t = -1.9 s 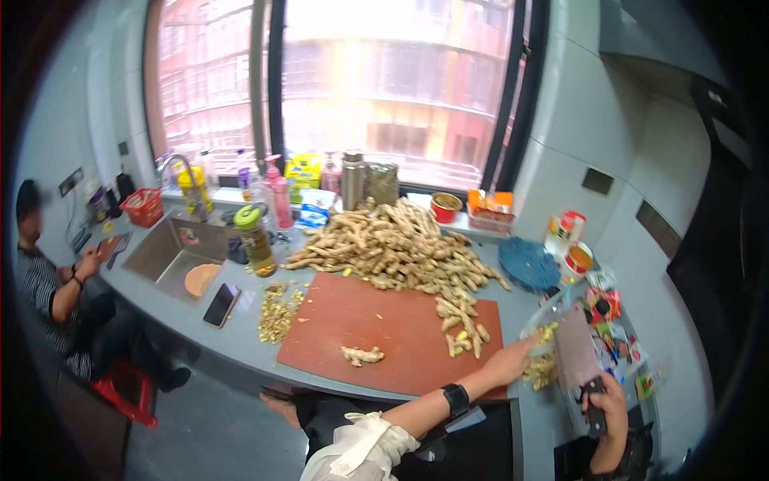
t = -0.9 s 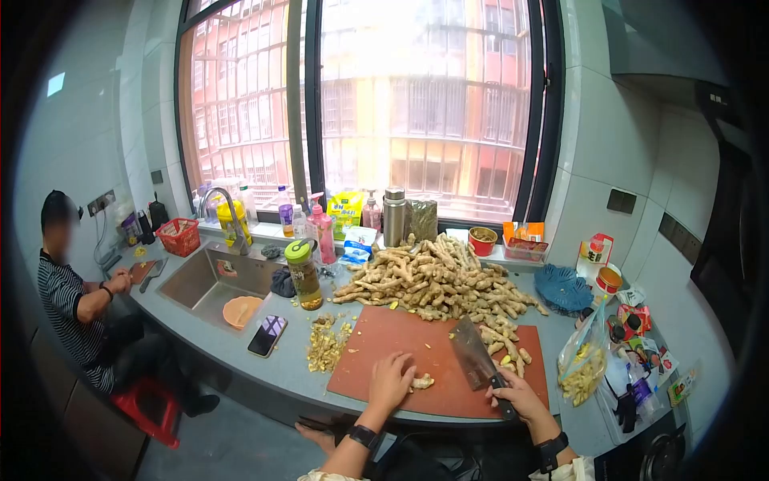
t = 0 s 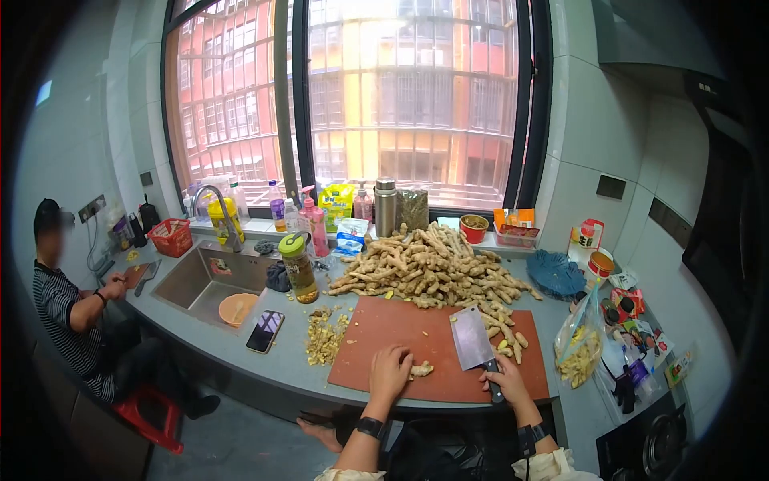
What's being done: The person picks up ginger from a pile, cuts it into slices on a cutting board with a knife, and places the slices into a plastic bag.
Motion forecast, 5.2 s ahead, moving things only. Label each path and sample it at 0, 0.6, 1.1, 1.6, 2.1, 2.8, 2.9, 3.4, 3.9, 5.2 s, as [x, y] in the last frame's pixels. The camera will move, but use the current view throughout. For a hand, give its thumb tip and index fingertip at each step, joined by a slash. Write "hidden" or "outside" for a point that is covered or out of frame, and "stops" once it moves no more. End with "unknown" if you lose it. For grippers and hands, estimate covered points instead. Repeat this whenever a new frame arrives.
left hand: [412, 357]/[406, 351] [410, 355]/[406, 352] [411, 358]/[407, 353] [411, 361]/[408, 354] [412, 361]/[408, 353] [413, 362]/[410, 353] [413, 362]/[410, 353] [421, 372]/[415, 355] [420, 370]/[411, 354] [416, 376]/[408, 358]

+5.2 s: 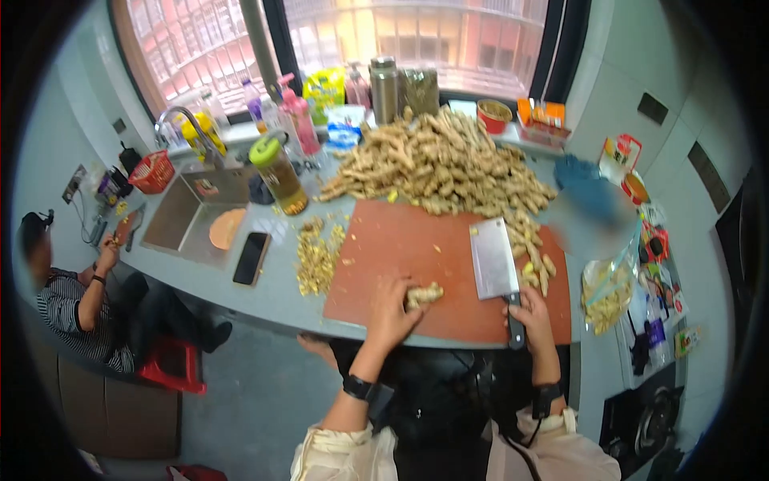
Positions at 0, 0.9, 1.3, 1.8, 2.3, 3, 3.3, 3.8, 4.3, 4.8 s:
cleaver with black handle: [496, 269] [496, 271] [495, 271] [496, 272] [502, 277] [510, 291] [502, 271] [497, 272] [496, 283] [485, 275]
small oval ginger slice: [475, 231] [475, 231] [475, 231] [475, 231] [475, 238] [589, 262] [629, 271] hidden hidden hidden
left hand: [426, 309]/[416, 286] [406, 286]/[408, 276] [404, 304]/[408, 287] [442, 265]/[447, 242] [469, 250]/[468, 227] [528, 231]/[527, 227] [621, 273]/[621, 264] [611, 271]/[609, 246] [396, 293]/[390, 274] [424, 260]/[424, 246]
right hand: [511, 306]/[510, 291] [511, 315]/[510, 287] [509, 316]/[510, 287] [512, 327]/[514, 293] [520, 335]/[520, 299] [518, 337]/[517, 301] [506, 331]/[503, 310] [508, 339]/[506, 306] [517, 333]/[513, 300] [503, 323]/[502, 292]

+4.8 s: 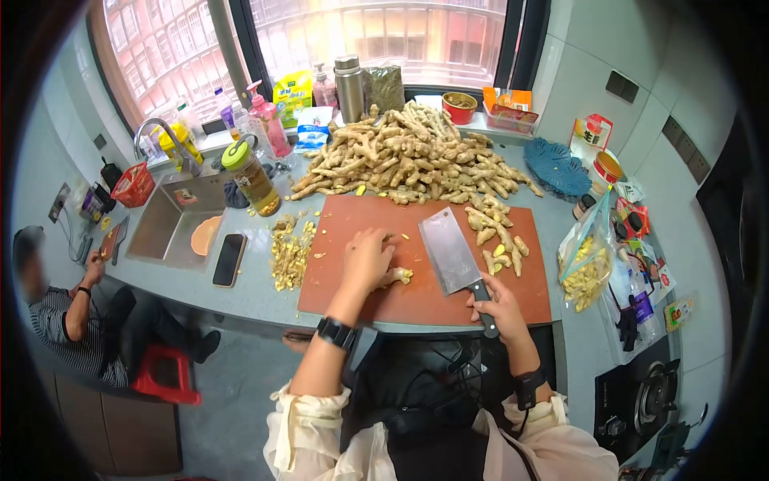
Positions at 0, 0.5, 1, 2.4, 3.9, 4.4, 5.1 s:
cleaver with black handle: [453, 259] [455, 259] [450, 245] [445, 262] [399, 251] [416, 262] [409, 246]
left hand: [391, 247]/[390, 234] [401, 234]/[402, 236] [557, 238]/[553, 231] [380, 288]/[374, 277] stops
right hand: [476, 305]/[473, 274] [475, 306]/[472, 274] [464, 309]/[464, 276] [477, 303]/[471, 273] [438, 289]/[441, 273] [455, 302]/[461, 285] [448, 289]/[447, 266]

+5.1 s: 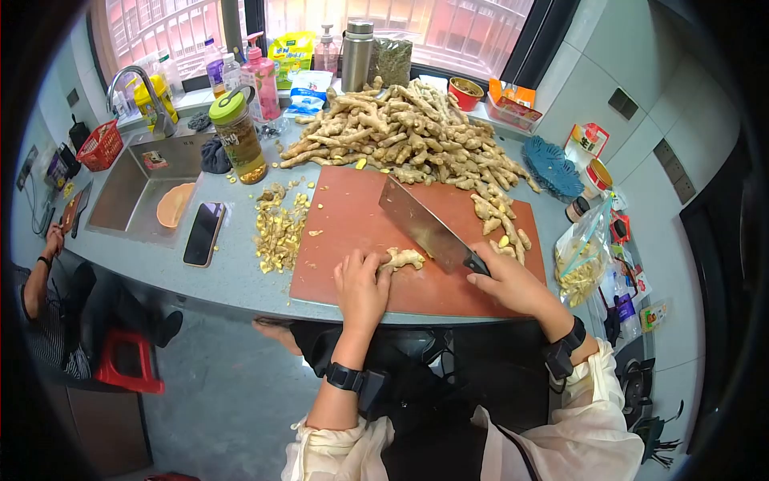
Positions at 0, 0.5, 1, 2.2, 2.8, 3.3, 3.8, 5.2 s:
cleaver with black handle: [429, 230] [423, 237] [407, 232] [431, 233] [427, 239] [419, 233] [431, 246] [438, 223]
right hand: [471, 279]/[468, 254] [467, 284]/[468, 262] [447, 275]/[451, 257] [475, 284]/[475, 263] [470, 288]/[473, 269] [460, 279]/[463, 262] [475, 292]/[478, 275] [481, 277]/[478, 255]

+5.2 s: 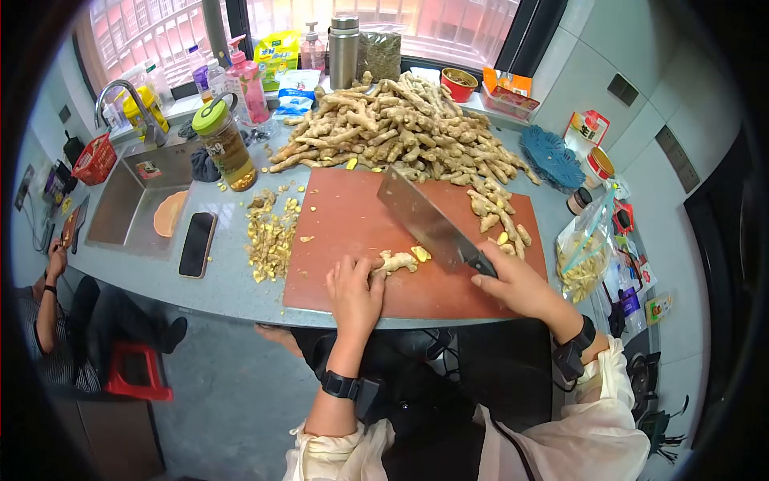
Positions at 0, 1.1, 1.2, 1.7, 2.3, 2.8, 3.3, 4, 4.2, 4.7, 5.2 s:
cleaver with black handle: [430, 225] [400, 233] [401, 233] [401, 233] [408, 245] [434, 234] [419, 244] [406, 236] [408, 237] [394, 228] [409, 243]
right hand: [476, 281]/[473, 257] [446, 282]/[451, 263] [446, 284]/[451, 265] [442, 283]/[446, 264] [450, 294]/[455, 275] [471, 290]/[471, 269] [467, 298]/[466, 275] [451, 291]/[454, 269] [453, 290]/[456, 268] [435, 283]/[439, 260] [450, 292]/[447, 260]

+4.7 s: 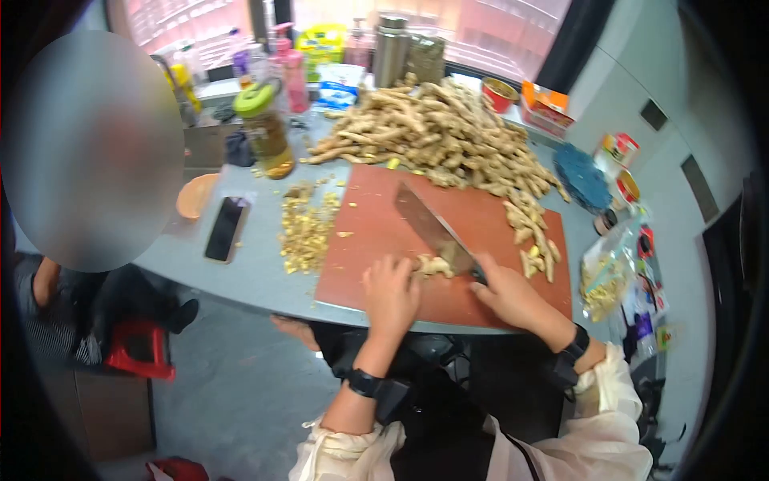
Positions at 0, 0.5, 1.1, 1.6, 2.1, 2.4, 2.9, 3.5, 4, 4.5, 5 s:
cleaver with black handle: [436, 232] [450, 249] [445, 242] [480, 233] [477, 242] [501, 237] [473, 256] [462, 259] [466, 263] [459, 258] [454, 238]
right hand: [471, 290]/[477, 268] [485, 301]/[485, 269] [478, 296]/[487, 279] [512, 295]/[510, 273] [503, 294]/[499, 278] [524, 297]/[519, 273] [509, 315]/[508, 292] [497, 316]/[506, 298] [503, 319]/[512, 302] [492, 314]/[500, 296] [482, 290]/[486, 270]

